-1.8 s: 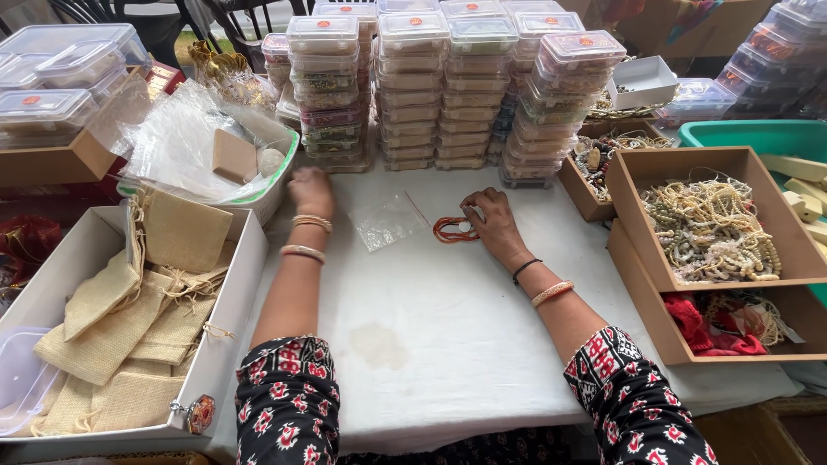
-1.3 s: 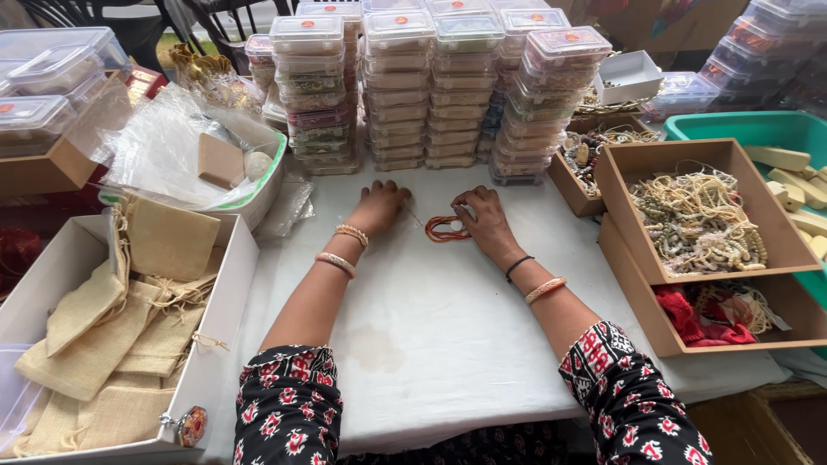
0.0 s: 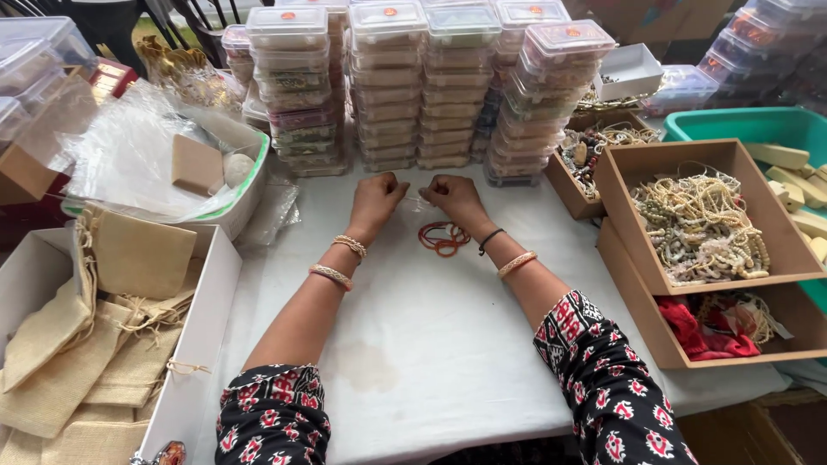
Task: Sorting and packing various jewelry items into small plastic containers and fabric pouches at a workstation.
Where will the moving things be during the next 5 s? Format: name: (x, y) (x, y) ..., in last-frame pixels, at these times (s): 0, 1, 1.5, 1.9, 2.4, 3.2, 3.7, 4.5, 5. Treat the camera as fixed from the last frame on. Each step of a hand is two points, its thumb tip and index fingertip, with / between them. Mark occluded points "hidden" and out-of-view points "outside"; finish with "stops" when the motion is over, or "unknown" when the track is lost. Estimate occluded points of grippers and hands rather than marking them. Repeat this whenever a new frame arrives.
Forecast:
small clear zip bag: (413, 203) (377, 200) (413, 213) (409, 201) (410, 199) (415, 196) (416, 196) (413, 192) (416, 187)
red-orange bead necklace: (442, 238) (452, 239) (442, 218) (416, 186) (411, 191) (419, 194) (422, 203) (414, 192) (417, 191)
left hand: (407, 185)/(396, 193) (397, 207)/(411, 197) (408, 220)/(417, 203) (412, 209)/(407, 195) (417, 207)/(406, 193) (412, 209)/(412, 181) (415, 202)/(411, 173) (416, 202)/(410, 177) (414, 202)/(409, 168)
right hand: (421, 189)/(430, 198) (456, 258)/(434, 229) (440, 225)/(432, 212) (410, 191)/(417, 180) (414, 199)/(412, 190) (422, 191)/(428, 177) (428, 203)/(418, 182) (414, 191)/(415, 179) (429, 190)/(426, 179)

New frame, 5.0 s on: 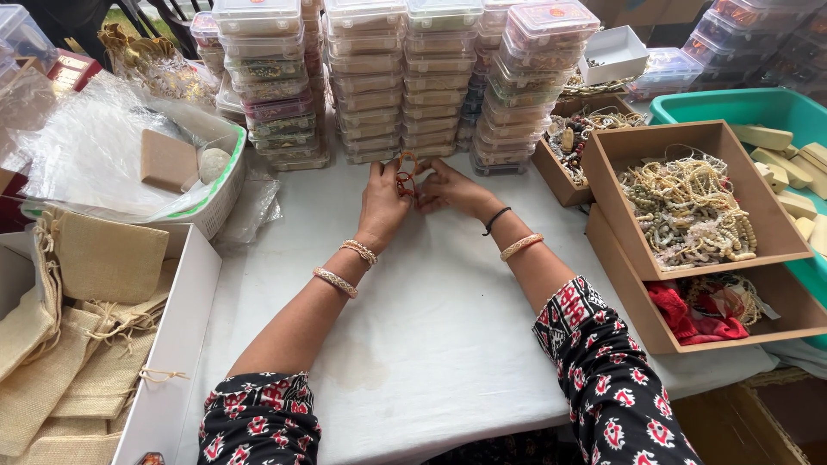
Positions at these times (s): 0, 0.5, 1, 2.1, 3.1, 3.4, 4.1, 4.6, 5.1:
left hand: (405, 196)/(399, 161) (412, 195)/(405, 168) (404, 193)/(398, 166) (403, 195)/(403, 165) (412, 184)/(408, 158) (401, 170)/(392, 147) (392, 168)/(407, 169) (387, 170)/(394, 175) (380, 165)/(382, 168)
right hand: (420, 183)/(416, 171) (406, 185)/(410, 169) (415, 179)/(415, 169) (407, 176)/(413, 183) (415, 175)/(409, 170) (434, 175)/(420, 166) (427, 164)/(424, 146) (430, 172)/(421, 163) (420, 173)/(431, 149)

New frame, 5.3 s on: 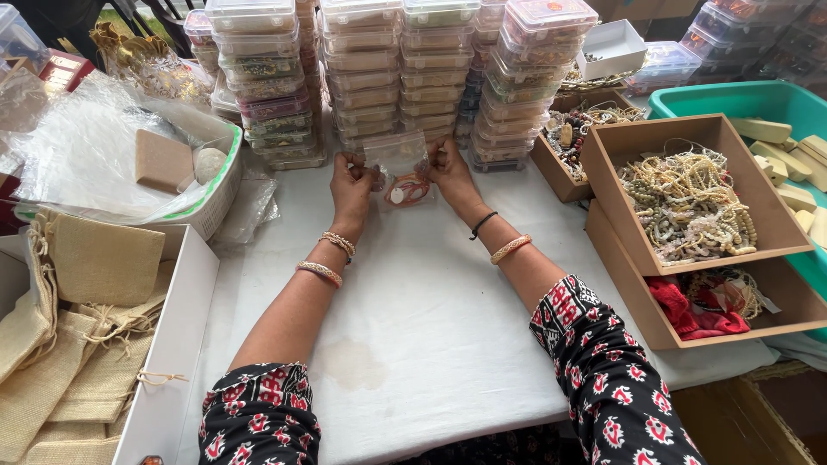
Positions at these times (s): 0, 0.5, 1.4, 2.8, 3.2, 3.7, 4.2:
small clear zip bag: (399, 171) (402, 175) (403, 189) (414, 198) (413, 198) (402, 202) (406, 202)
beige burlap drawstring pouch: (22, 329) (22, 329) (22, 329) (22, 329) (22, 329) outside outside
left hand: (372, 170)/(363, 162) (386, 177)/(384, 155) (377, 169)/(377, 177) (399, 196)/(390, 172) (399, 196)/(376, 175) (139, 295)/(115, 284) outside
right hand: (418, 167)/(429, 151) (422, 168)/(415, 152) (421, 169)/(414, 170) (422, 214)/(412, 188) (427, 212)/(415, 189) (426, 199)/(413, 189) (431, 199)/(416, 189)

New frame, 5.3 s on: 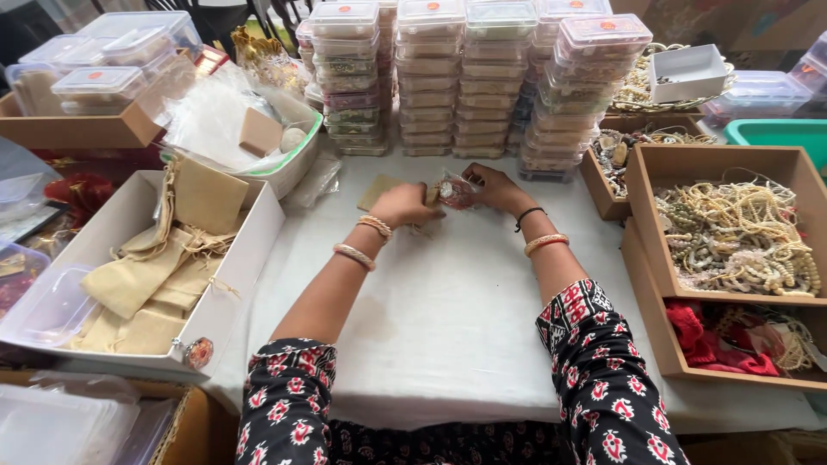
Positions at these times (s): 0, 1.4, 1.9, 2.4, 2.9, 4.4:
small clear zip bag: (455, 191) (448, 191) (450, 179) (451, 170) hidden hidden
beige burlap drawstring pouch: (386, 196) (390, 190) (406, 169) (398, 175) (405, 182) (431, 186)
left hand: (440, 216)/(424, 203) (428, 177)/(423, 178) (435, 175)/(430, 177) (430, 165)/(427, 166) (438, 164)/(433, 161) (438, 152)/(435, 147)
right hand: (460, 201)/(462, 179) (452, 190)/(446, 180) (445, 175)/(448, 168) (445, 171)/(452, 160) (445, 168)/(440, 162) (447, 177)/(440, 175)

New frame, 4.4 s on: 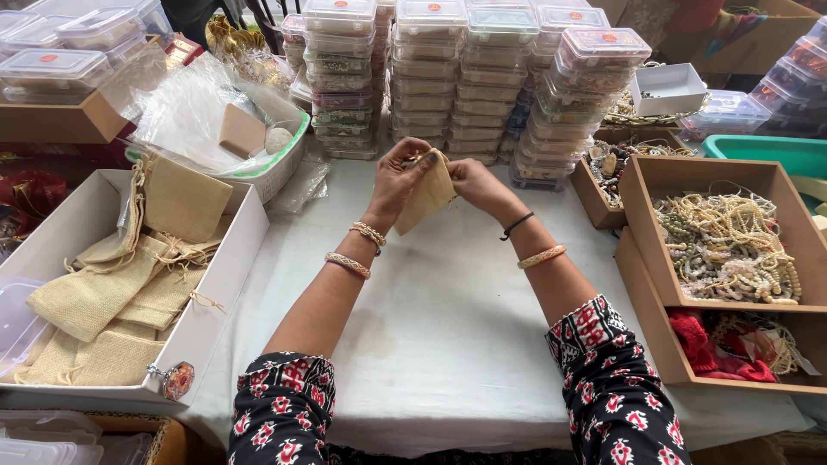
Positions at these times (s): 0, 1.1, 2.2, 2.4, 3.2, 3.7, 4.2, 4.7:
beige burlap drawstring pouch: (424, 192) (423, 188) (429, 183) (429, 188) (430, 196) (429, 190) (428, 213) (438, 191)
left hand: (434, 157)/(431, 152) (420, 150)/(415, 141) (411, 169)/(401, 159) (410, 169)/(409, 160) (425, 174)/(417, 164) (429, 172)/(419, 165) (432, 171)/(420, 192) (419, 170)/(410, 160)
right hand: (441, 184)/(434, 181) (434, 175)/(440, 173) (448, 171)/(440, 166) (435, 192)/(432, 172) (438, 185)/(436, 180) (436, 187)/(430, 174) (435, 189)/(427, 186) (453, 175)/(459, 162)

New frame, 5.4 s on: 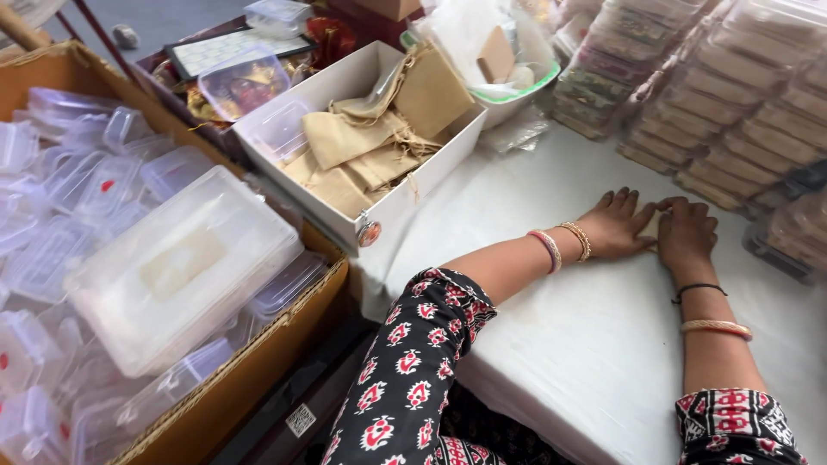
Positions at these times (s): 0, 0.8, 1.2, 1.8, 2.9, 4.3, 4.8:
beige burlap drawstring pouch: (653, 226) (644, 212) (646, 211) (641, 212) (643, 222) (693, 206) (671, 238)
small clear plastic box with red sticker: hidden (16, 153) (16, 153) (18, 155) (614, 164) (636, 182) (631, 182)
left hand: (654, 242)/(650, 199) (410, 142)/(397, 142) (103, 238)/(81, 224) (80, 182)/(21, 194) (617, 185)/(604, 138) (612, 199)/(622, 167) (605, 185)/(606, 167)
right hand: (663, 217)/(663, 205) (667, 208)/(668, 199) (669, 209)/(671, 203) (665, 209)/(666, 196) (648, 216)/(680, 185) (721, 185)/(718, 187) (677, 197)/(675, 205)

